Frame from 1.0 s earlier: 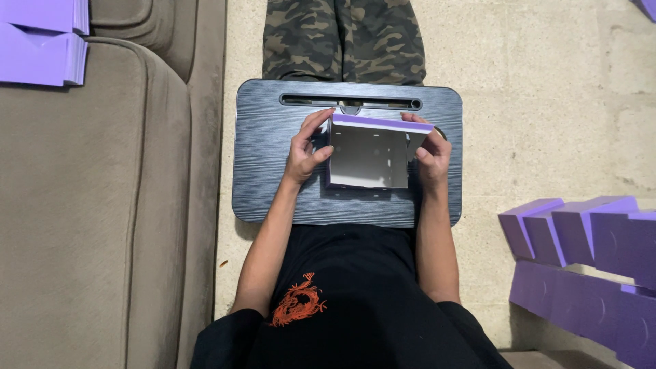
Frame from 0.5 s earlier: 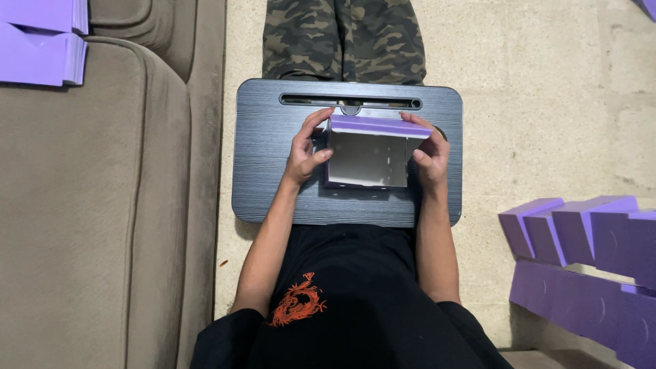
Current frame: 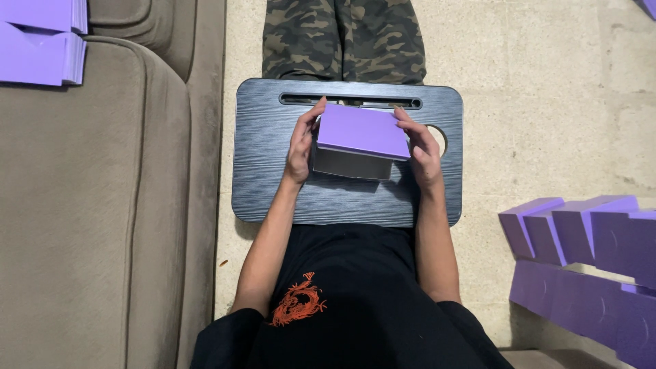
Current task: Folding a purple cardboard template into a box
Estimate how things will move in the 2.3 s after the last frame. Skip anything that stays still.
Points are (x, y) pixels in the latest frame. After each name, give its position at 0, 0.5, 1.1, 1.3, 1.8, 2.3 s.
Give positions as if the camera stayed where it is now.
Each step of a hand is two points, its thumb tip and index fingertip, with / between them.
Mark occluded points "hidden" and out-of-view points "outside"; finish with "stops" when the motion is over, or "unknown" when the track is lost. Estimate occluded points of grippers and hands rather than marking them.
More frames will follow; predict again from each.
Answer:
left hand: (310, 137)/(323, 107) (314, 134)/(325, 114) (326, 134)/(328, 108) (325, 133)/(328, 107) (329, 140)/(331, 108) (330, 141)/(335, 115)
right hand: (415, 151)/(399, 122) (408, 149)/(394, 130) (388, 149)/(390, 120) stops

